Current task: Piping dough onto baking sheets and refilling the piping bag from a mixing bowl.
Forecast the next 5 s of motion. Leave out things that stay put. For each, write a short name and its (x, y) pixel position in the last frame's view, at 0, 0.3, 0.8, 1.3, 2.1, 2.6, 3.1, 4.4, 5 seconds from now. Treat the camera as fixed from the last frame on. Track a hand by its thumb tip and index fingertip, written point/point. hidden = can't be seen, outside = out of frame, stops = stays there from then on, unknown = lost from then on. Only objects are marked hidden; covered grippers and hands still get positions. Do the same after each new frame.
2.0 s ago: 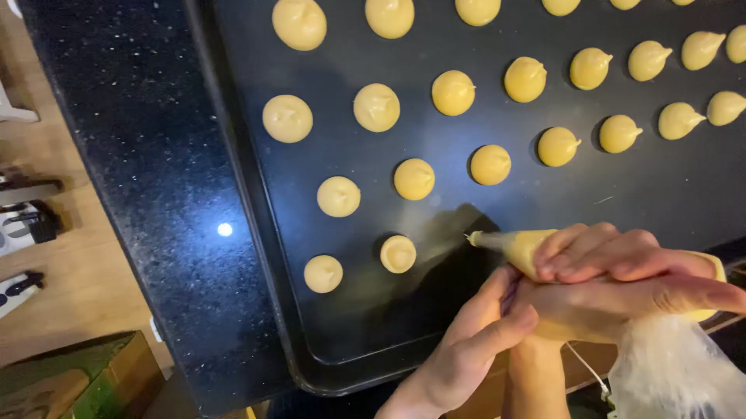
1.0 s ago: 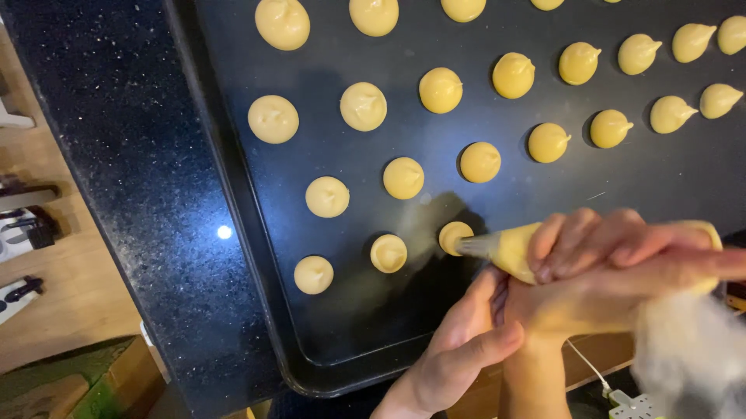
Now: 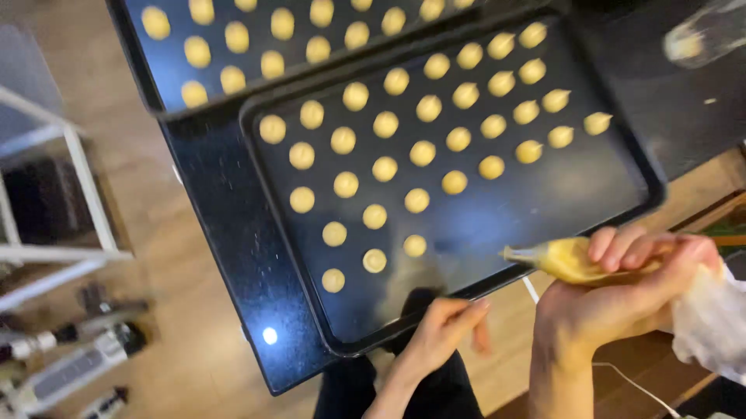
clear plastic piping bag: (624, 265) (621, 278) outside outside outside (706, 77) (675, 78) outside outside
left hand: (482, 308)/(482, 341) (678, 350)/(623, 281) outside outside outside (675, 65)/(676, 60) (621, 76)/(615, 78) outside outside
right hand: (696, 251)/(651, 266) (648, 232)/(624, 246) outside outside outside outside outside outside unknown

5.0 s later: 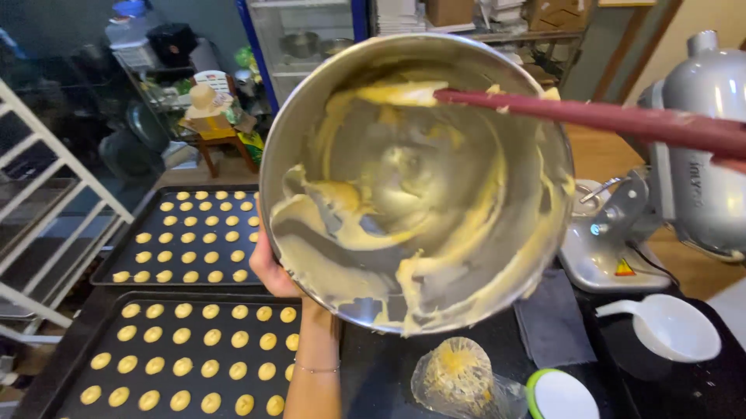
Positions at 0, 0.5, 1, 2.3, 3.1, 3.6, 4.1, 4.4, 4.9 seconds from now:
steel mixing bowl with handle: (415, 182) (435, 192) (413, 220) (430, 200) (454, 169) (466, 126) (476, 109) (472, 117) (487, 98)
spatula with maroon handle: (543, 218) (542, 182) (517, 324) (531, 172) (566, 175) (619, 110) outside (601, 126) (525, 212)
left hand: (260, 231)/(278, 179) (298, 211)/(324, 140) (357, 194)/(385, 144) (280, 154)/(352, 90) (395, 152)/(437, 58) (372, 211)/(406, 65) (351, 271)/(372, 103) (349, 266)/(369, 146) (425, 311)/(468, 174)

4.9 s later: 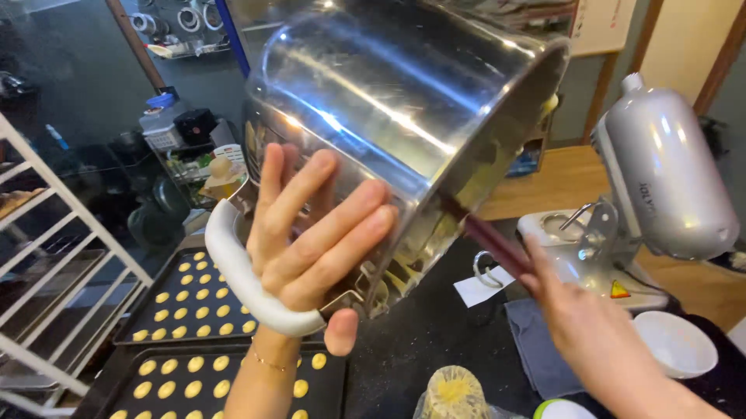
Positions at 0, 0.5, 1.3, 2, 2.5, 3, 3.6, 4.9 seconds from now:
steel mixing bowl with handle: (402, 145) (410, 180) (362, 182) (346, 193) (346, 216) (402, 257) (401, 247) (388, 274)
spatula with maroon handle: (490, 239) (436, 291) (424, 318) (460, 316) (478, 255) (500, 178) (530, 323) (520, 368)
left hand: (339, 308)/(382, 203) (281, 264)/(311, 179) (269, 260)/(262, 194) (285, 253)/(269, 204) (275, 265)/(269, 221) (324, 264)/(341, 218) (303, 285)/(330, 223) (333, 287)/(339, 267)
right hand: (537, 290)/(541, 230) (504, 339)/(479, 300) (568, 393)/(545, 402) (585, 388)/(549, 339) unknown

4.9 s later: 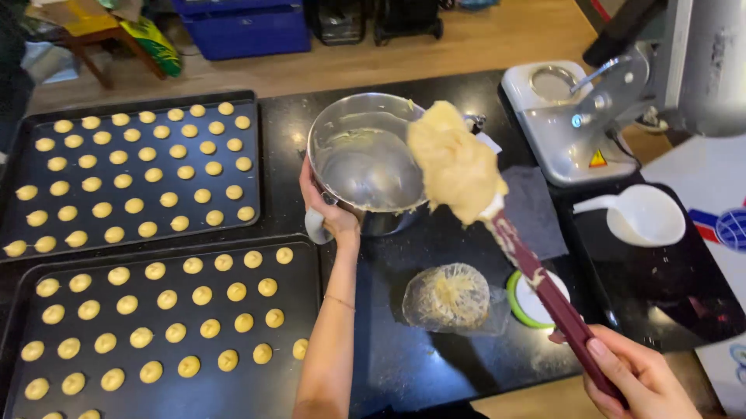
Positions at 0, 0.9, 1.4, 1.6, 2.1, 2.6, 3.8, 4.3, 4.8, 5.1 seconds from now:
clear plastic piping bag: (452, 298) (452, 298) (477, 295) (482, 293) (488, 290) (476, 292) (466, 294) (425, 264) (471, 300) (453, 280)
clear plastic cup: (446, 298) (446, 298) (471, 299) (477, 297) (484, 290) (473, 294) (463, 296) (421, 266) (462, 301) (447, 285)
spatula with maroon handle: (519, 256) (503, 315) (578, 311) (632, 325) (660, 311) (585, 315) (579, 324) (613, 352) (586, 332) (587, 352)
left hand: (307, 184)/(309, 154) (444, 339)/(417, 287) (506, 325)/(445, 294) (521, 323)/(455, 290) (516, 334)/(465, 287) (509, 327)/(457, 282) (490, 328)/(439, 284) (440, 294)/(386, 266) (483, 327)/(432, 284) (467, 324)/(414, 286)
right hand: (593, 355)/(566, 341) (554, 371)/(549, 376) (663, 360)/(653, 331) (736, 375)/(725, 343) outside (703, 381)/(699, 412) (680, 394)/outside outside (727, 411)/(703, 362) outside

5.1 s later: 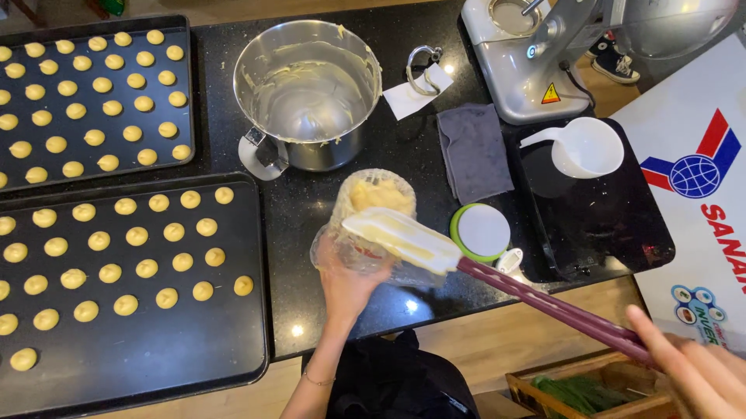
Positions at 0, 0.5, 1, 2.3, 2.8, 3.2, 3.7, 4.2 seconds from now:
clear plastic piping bag: (373, 215) (371, 239) (317, 199) (371, 214) (451, 176) (424, 144) stops
clear plastic cup: (369, 221) (369, 240) (314, 202) (367, 220) (446, 181) (421, 147) stops
steel mixing bowl with handle: (308, 92) (308, 92) (308, 92) (308, 92) (308, 92) (306, 78) (321, 190) (323, 214)
spatula with maroon handle: (507, 286) (464, 273) (516, 366) hidden hidden hidden (410, 178) (417, 170)
left hand: (391, 260)/(342, 225) (399, 265)/(347, 231) (346, 234)/(288, 204) (387, 254)/(343, 221) (447, 207)/(422, 164) (245, 120)/(242, 96) (309, 111)/(331, 116) (343, 133)/(356, 148)
right hand: (665, 361)/(640, 316) (542, 335)/(525, 343) (627, 367)/(621, 368) unknown

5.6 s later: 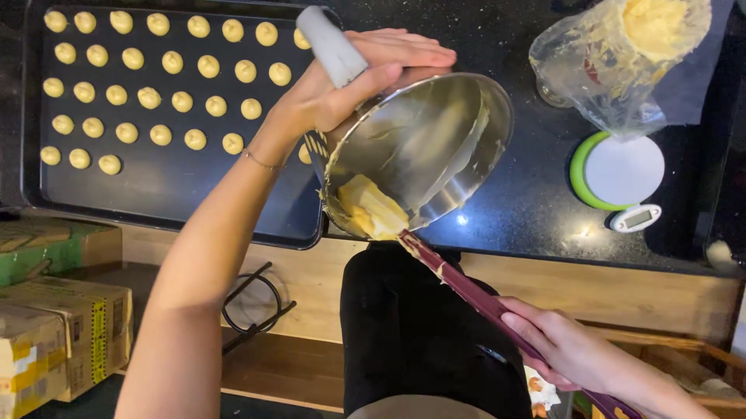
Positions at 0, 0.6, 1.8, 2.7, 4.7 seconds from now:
clear plastic piping bag: (624, 56) (624, 56) (624, 56) (572, 154) (600, 138)
clear plastic cup: (606, 56) (606, 56) (606, 56) (577, 148) (623, 131)
steel mixing bowl with handle: (410, 154) (430, 103) outside stops
spatula with maroon handle: (466, 289) (439, 281) (682, 172) (666, 217) (710, 189)
left hand: (395, 75)/(438, 62) (329, 51)/(371, 7) (572, 150)/(555, 88) (577, 179)/(605, 120) (411, 50)/(398, 25)
right hand: (506, 320)/(483, 312) (497, 340)/(465, 329) (668, 257)/(726, 233) (706, 323)/(699, 311) (733, 304)/(724, 298)

